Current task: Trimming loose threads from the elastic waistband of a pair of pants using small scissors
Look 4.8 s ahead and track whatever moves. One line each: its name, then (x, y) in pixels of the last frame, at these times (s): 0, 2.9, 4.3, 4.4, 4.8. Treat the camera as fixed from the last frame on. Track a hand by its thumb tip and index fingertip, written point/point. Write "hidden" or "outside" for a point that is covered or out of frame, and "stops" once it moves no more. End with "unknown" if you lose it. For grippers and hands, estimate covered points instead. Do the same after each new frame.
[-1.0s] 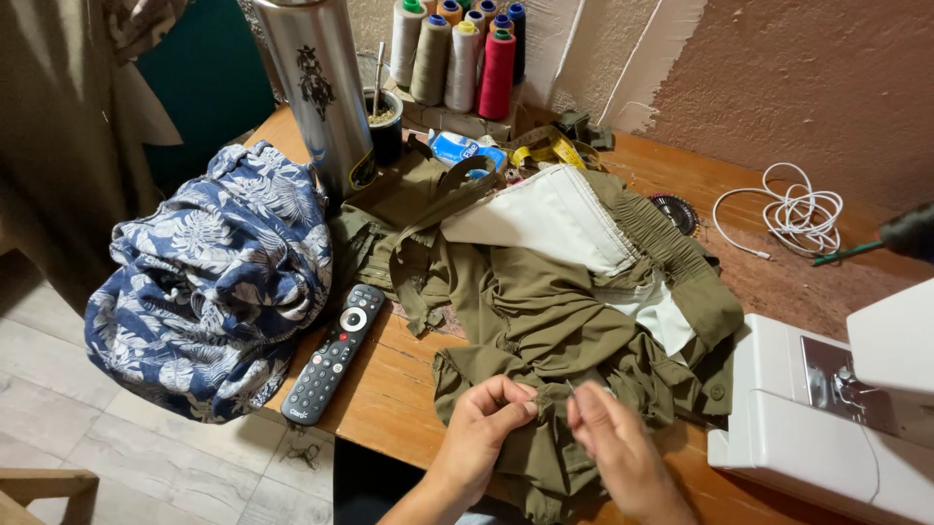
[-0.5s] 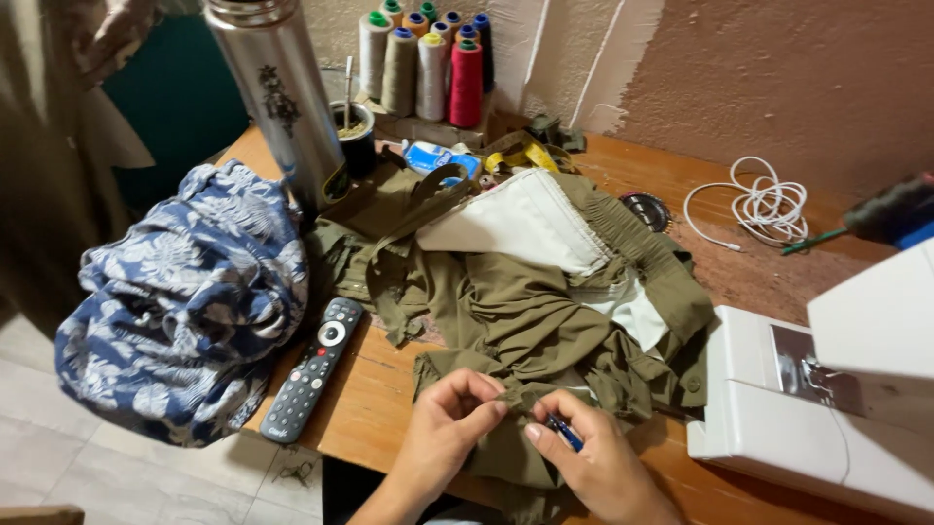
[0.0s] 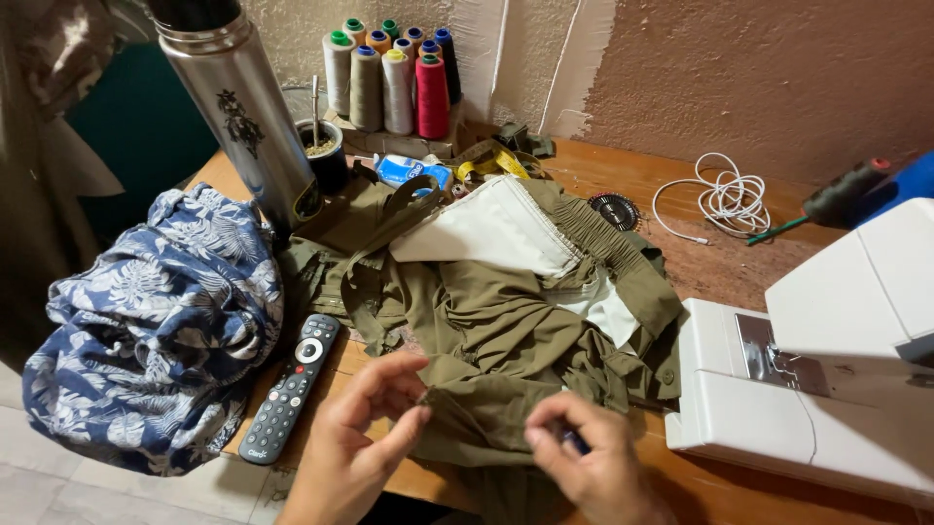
olive green pants: (504, 318) (521, 291) (496, 294) stops
small blue thread scissors: (575, 439) (582, 453) (549, 459) (554, 459) (558, 441)
left hand: (426, 415)/(426, 363) (417, 164)/(414, 138) (503, 418)/(510, 378) (495, 409)/(501, 374) (493, 411)/(491, 381)
right hand: (532, 435)/(529, 433) (537, 467)/(546, 427) (517, 439)/(522, 430) (523, 435)/(523, 429) (527, 450)/(533, 427)

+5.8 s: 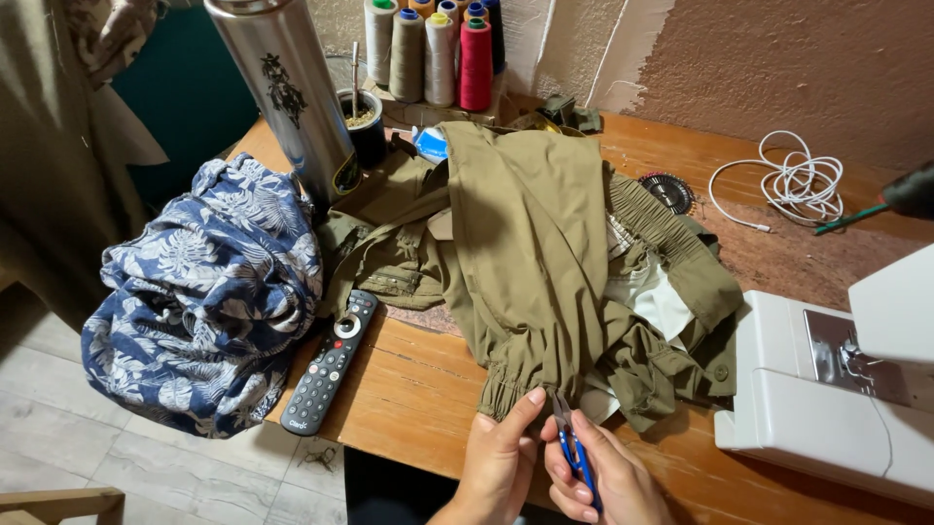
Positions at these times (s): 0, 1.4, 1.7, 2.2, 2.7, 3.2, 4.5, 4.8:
small blue thread scissors: (574, 448) (602, 437) (584, 469) (602, 434) (614, 404) (634, 398) (634, 429) (587, 465)
left hand: (542, 391)/(507, 429) (539, 396)/(528, 382) (548, 408)/(535, 414) (558, 404)/(556, 387) (547, 389)/(542, 359) (529, 384)/(531, 367) (550, 389)/(535, 359) (548, 386)/(544, 368)
right hand: (578, 411)/(543, 439) (615, 406)/(572, 424) (589, 428)/(552, 450) (600, 409)/(575, 415) (574, 405)/(594, 395) (591, 399)/(612, 390) (611, 415)/(605, 399) (590, 426)/(561, 451)

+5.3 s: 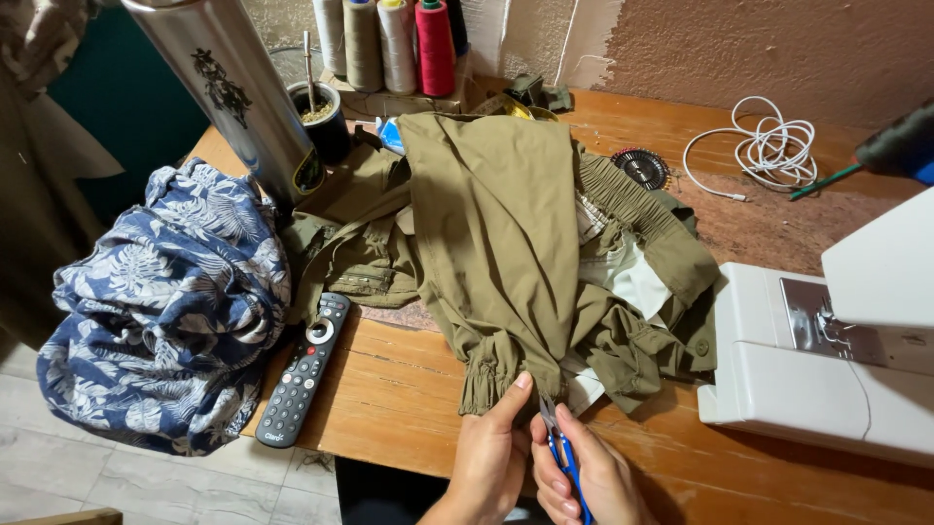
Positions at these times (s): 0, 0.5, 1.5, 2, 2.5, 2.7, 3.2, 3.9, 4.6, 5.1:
small blue thread scissors: (562, 452) (562, 451) (567, 453) (562, 454) (562, 453) (562, 451) (558, 449) (540, 412) (602, 429) (612, 420)
left hand: (529, 375)/(527, 399) (530, 374)/(528, 393) (531, 380)/(532, 370) (530, 378)/(525, 374) (532, 376)/(529, 400) (531, 376)/(529, 393) (531, 377)/(531, 410) (528, 376)/(533, 376) (506, 370)/(528, 359) (536, 409)/(521, 428)
right hand: (559, 405)/(529, 438) (561, 405)/(529, 436) (568, 410)/(537, 441) (561, 409)/(531, 440) (561, 407)/(531, 440) (560, 407)/(532, 438) (558, 408)/(532, 437) (543, 422)/(533, 442) (540, 440)/(571, 404) (561, 421)/(582, 396)

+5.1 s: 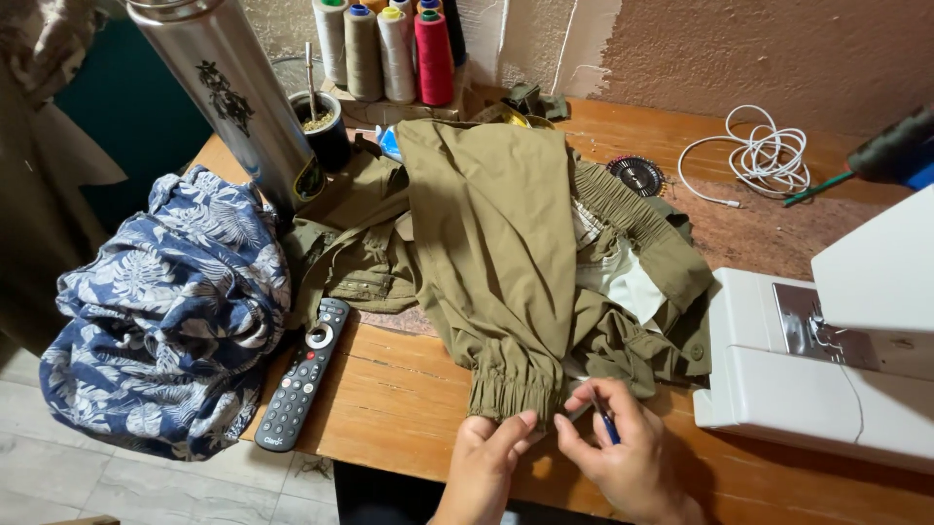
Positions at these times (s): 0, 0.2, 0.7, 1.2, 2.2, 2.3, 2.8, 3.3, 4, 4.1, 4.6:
small blue thread scissors: (607, 423) (607, 435) (608, 437) (615, 431) (585, 467) (581, 466) (581, 465) (583, 460) (571, 457) (573, 461) (578, 460)
left hand: (532, 413)/(517, 431) (530, 407)/(545, 402) (546, 419)/(554, 412) (532, 419)/(533, 430) (536, 409)/(510, 433) (536, 408)/(529, 430) (536, 407)/(541, 425) (536, 409)/(545, 430) (532, 404)/(537, 438) (531, 403)/(537, 438) (533, 403)/(545, 437)
right hand: (558, 425)/(578, 400) (553, 444)/(580, 400) (574, 421)/(584, 406) (582, 412)/(596, 406) (583, 422)/(547, 458) (579, 422)/(545, 460) (573, 418)/(547, 457) (573, 414)/(549, 452) (566, 415)/(539, 453) stops

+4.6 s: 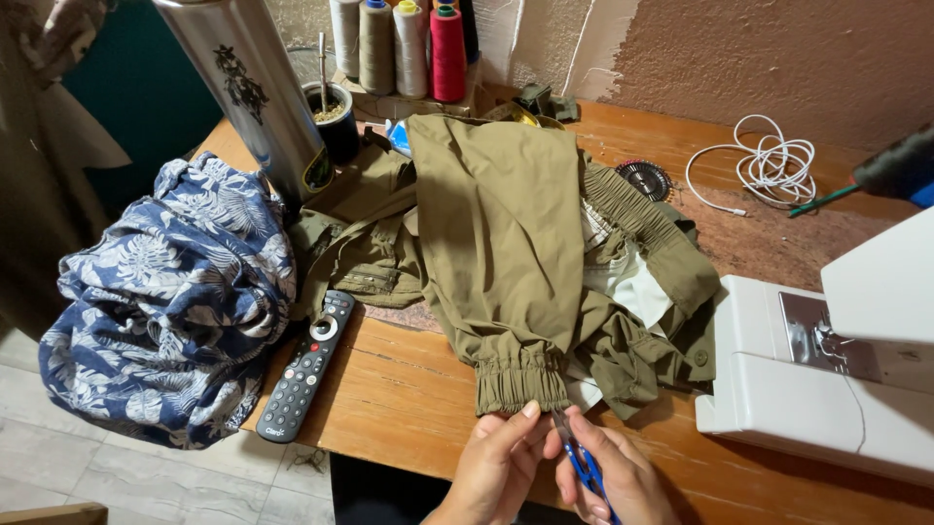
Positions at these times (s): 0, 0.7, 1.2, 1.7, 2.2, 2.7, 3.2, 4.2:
small blue thread scissors: (582, 462) (584, 462) (581, 461) (576, 456) (584, 457) (582, 463) (601, 427) (611, 427)
left hand: (539, 404)/(550, 438) (542, 406)/(542, 440) (543, 407)/(540, 425) (543, 409)/(540, 443) (539, 407)/(546, 436) (533, 408)/(540, 423) (535, 405)/(516, 450) (523, 404)/(494, 441)
right hand: (573, 410)/(542, 453) (573, 409)/(549, 452) (572, 407)/(550, 452) (576, 407)/(548, 447) (582, 410)/(554, 452) (576, 417)/(550, 460) (562, 420)/(580, 399) (579, 415)/(591, 414)

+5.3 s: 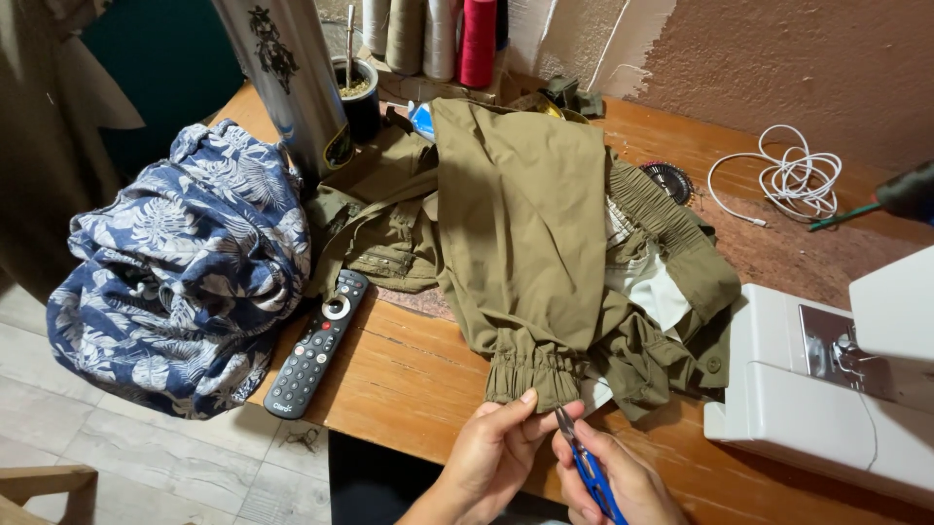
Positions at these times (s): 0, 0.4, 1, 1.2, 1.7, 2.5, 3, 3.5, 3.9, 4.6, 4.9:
right hand: (576, 421)/(560, 461) (577, 421)/(560, 461) (576, 420)/(559, 458) (575, 419)/(559, 457) (576, 411)/(563, 457) stops

